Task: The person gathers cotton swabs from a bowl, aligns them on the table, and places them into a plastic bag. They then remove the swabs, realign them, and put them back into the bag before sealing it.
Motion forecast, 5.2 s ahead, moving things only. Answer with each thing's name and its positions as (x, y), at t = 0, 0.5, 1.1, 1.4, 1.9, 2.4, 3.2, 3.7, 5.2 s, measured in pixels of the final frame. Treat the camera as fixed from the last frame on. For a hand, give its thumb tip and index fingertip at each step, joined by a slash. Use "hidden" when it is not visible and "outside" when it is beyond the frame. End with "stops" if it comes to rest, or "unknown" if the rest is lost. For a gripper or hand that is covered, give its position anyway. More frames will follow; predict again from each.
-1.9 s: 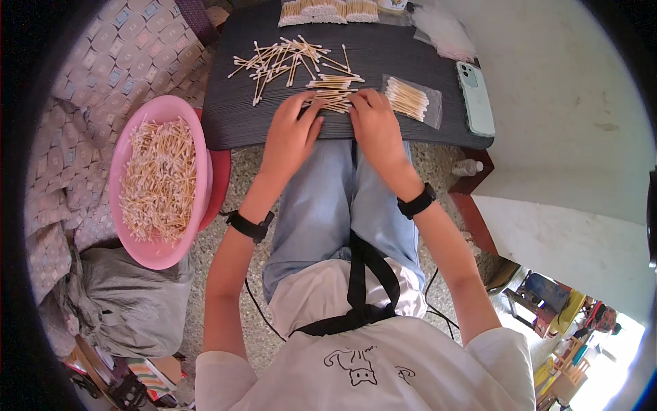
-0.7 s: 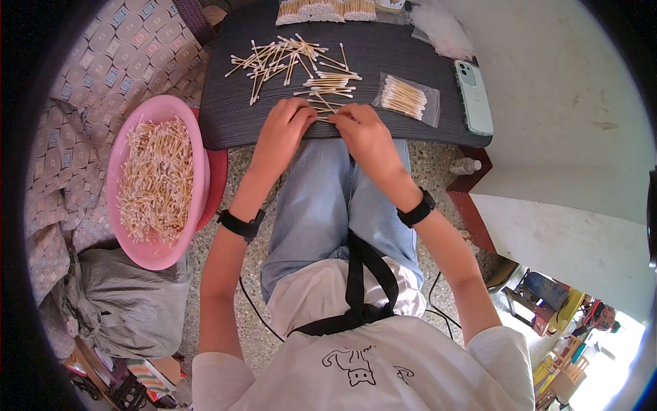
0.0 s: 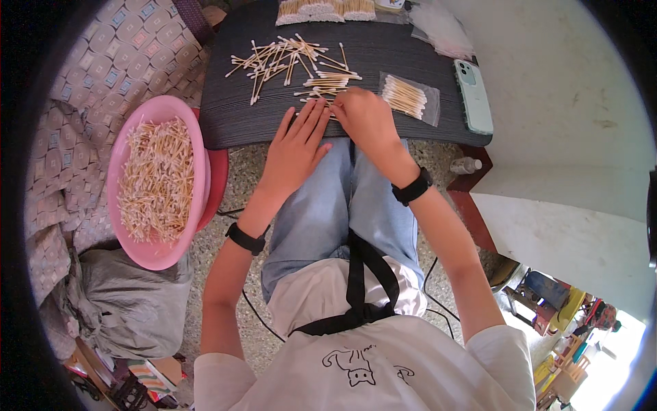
left hand: (327, 143)/(328, 108) (330, 141)/(329, 105) (324, 129)/(321, 95) (328, 133)/(325, 99) (329, 123)/(321, 92) (324, 126)/(318, 101) (318, 135)/(314, 112) (316, 132)/(314, 110) (316, 107)/(310, 85)
right hand: (334, 107)/(341, 109) (334, 91)/(339, 88) (337, 105)/(339, 99) (332, 123)/(332, 94) (330, 116)/(330, 87) (335, 122)/(327, 97) (340, 136)/(331, 115) (344, 128)/(334, 106) (337, 111)/(331, 86)

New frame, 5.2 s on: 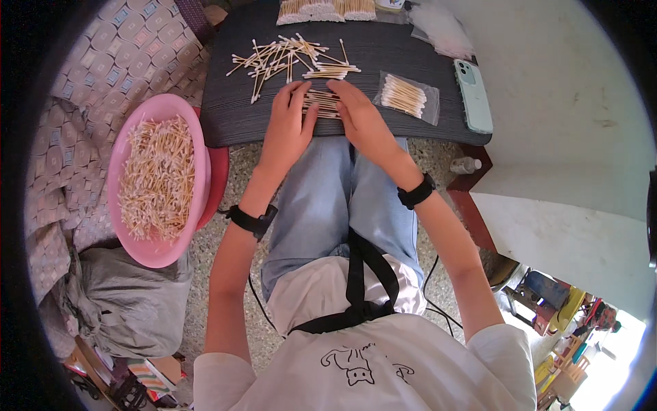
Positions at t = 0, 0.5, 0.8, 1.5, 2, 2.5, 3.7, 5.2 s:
bunch of cotton swabs: (323, 107) (324, 106) (325, 101) (321, 104) (321, 108) (323, 113) (350, 145) (361, 147)
left hand: (317, 105)/(310, 84) (313, 109)/(312, 82) (319, 114)/(315, 84) (306, 95)/(299, 69) (308, 119)/(310, 97) (315, 118)/(312, 107) (341, 148)/(344, 136) (353, 148)/(364, 142)
right hand: (337, 109)/(331, 85) (327, 114)/(324, 86) (335, 114)/(330, 86) (331, 103)/(333, 75) (334, 120)/(331, 100) (341, 118)/(341, 115) (358, 144)/(353, 154) (377, 148)/(372, 138)

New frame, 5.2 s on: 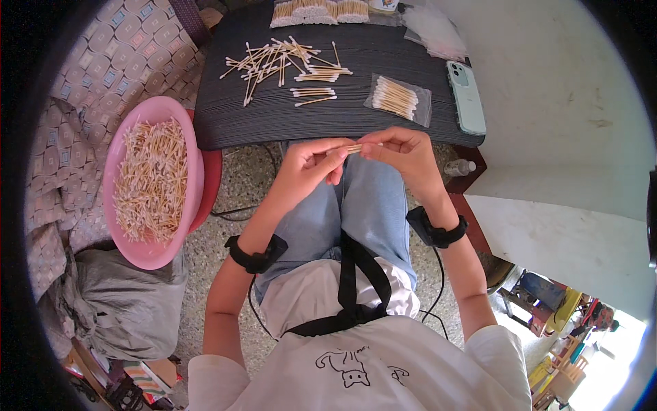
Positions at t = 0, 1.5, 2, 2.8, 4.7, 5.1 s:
bunch of cotton swabs: (352, 149) (403, 100) (430, 119) (428, 115) (407, 103) hidden
clear plastic bag of swabs: (399, 99) (387, 106) (385, 105) stops
left hand: (343, 150)/(355, 144) (395, 141)/(396, 124) (417, 124)/(407, 113) (409, 116)/(404, 110) stops
right hand: (368, 151)/(363, 140) (411, 105)/(412, 106) (437, 127)/(439, 126) (435, 124)/(429, 126) (413, 110)/(414, 100) (410, 106)/(408, 94)

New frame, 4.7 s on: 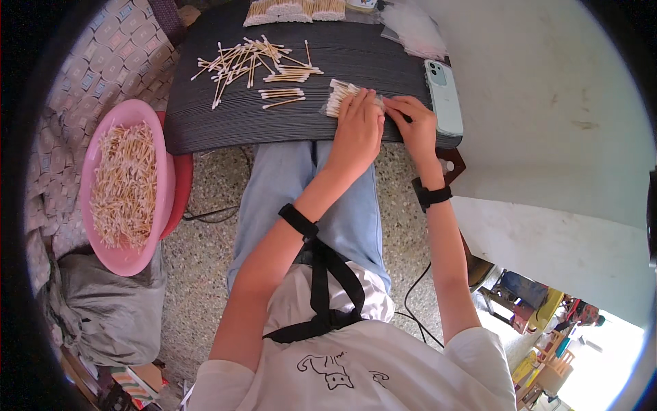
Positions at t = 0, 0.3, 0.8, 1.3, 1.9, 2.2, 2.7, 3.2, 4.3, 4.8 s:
clear plastic bag of swabs: (354, 104) (353, 102) (351, 101) (353, 102) (361, 102) (376, 105) (363, 101) (360, 108) (359, 128) (353, 137)
left hand: (380, 116)/(377, 113) (377, 115)/(374, 112) (376, 115)/(373, 111) (382, 121)/(374, 104) (388, 118)/(378, 88) (381, 108)/(370, 73) (355, 89)/(353, 88) (356, 98)/(354, 87) (345, 109)/(347, 110) (345, 113)/(340, 119)
right hand: (386, 110)/(387, 100) (383, 105)/(381, 94) (377, 101)/(380, 96) (381, 100)/(384, 98) (392, 100)/(392, 96) (400, 93)/(396, 86) (366, 94)/(365, 85) (369, 100)/(363, 98) (368, 112)/(363, 110) (365, 119)/(364, 118)

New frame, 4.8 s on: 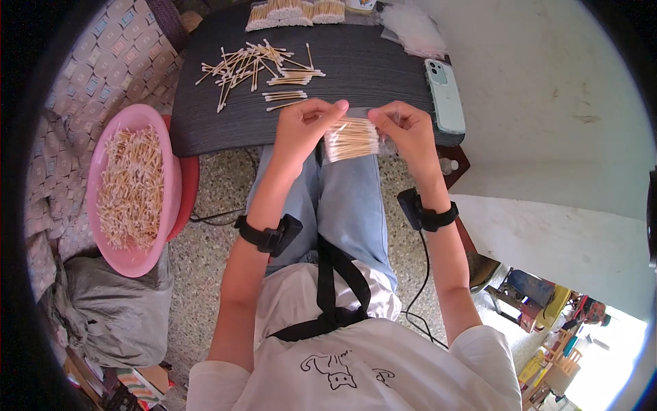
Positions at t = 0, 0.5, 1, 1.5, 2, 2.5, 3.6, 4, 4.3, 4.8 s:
clear plastic bag of swabs: (356, 137) (355, 144) (361, 131) (380, 95) (382, 97) (382, 97) (382, 97) (382, 97) (382, 97) (372, 98)
small bunch of cotton swabs: (284, 98) (284, 98) (284, 98) (284, 98) (287, 101) (288, 112) (348, 148) (374, 136) (410, 116) (404, 137)
left hand: (348, 113)/(343, 119) (348, 116)/(345, 123) (347, 103)/(349, 103) (278, 98)/(275, 86) (279, 108)/(281, 95) (282, 115)/(279, 107) (331, 141)/(338, 142) (347, 137)/(354, 139) (353, 149)/(354, 141) (377, 133)/(376, 124)
right hand: (368, 119)/(367, 118) (360, 124)/(360, 126) (368, 107)/(370, 109) (391, 79)/(395, 71) (305, 105)/(295, 93) (305, 114)/(305, 110) (359, 160)/(357, 144) (389, 151)/(387, 142) (417, 122)/(419, 121) (412, 148)/(412, 147)

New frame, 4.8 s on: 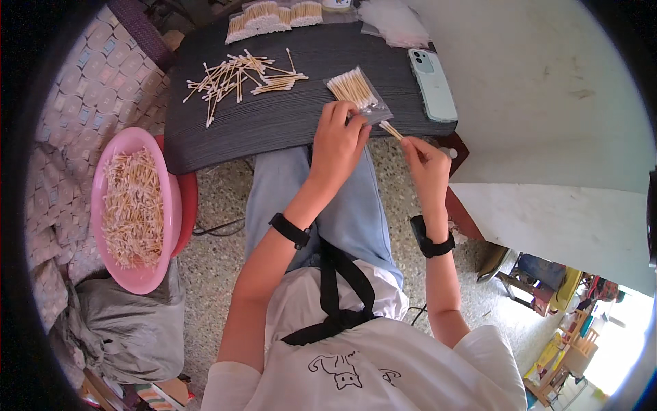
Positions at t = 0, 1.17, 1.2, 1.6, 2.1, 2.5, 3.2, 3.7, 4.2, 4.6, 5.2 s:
left hand: (367, 130)/(365, 121) (383, 124)/(382, 113) (383, 124)/(381, 114) (385, 121)/(381, 118) (386, 124)/(382, 118) (386, 123)/(381, 118) (383, 121)/(381, 117) (389, 128)/(379, 118) (334, 107)/(325, 82) (277, 104)/(274, 82) (275, 110)/(280, 95)
right hand: (405, 142)/(405, 140) (402, 131)/(403, 129) (402, 130)/(403, 128) (398, 133)/(401, 125) (397, 125)/(398, 116) (388, 126)/(392, 108) (385, 116)/(388, 109) (389, 112)/(392, 108) (402, 98)/(388, 80) (299, 109)/(289, 82) (299, 105)/(286, 86)

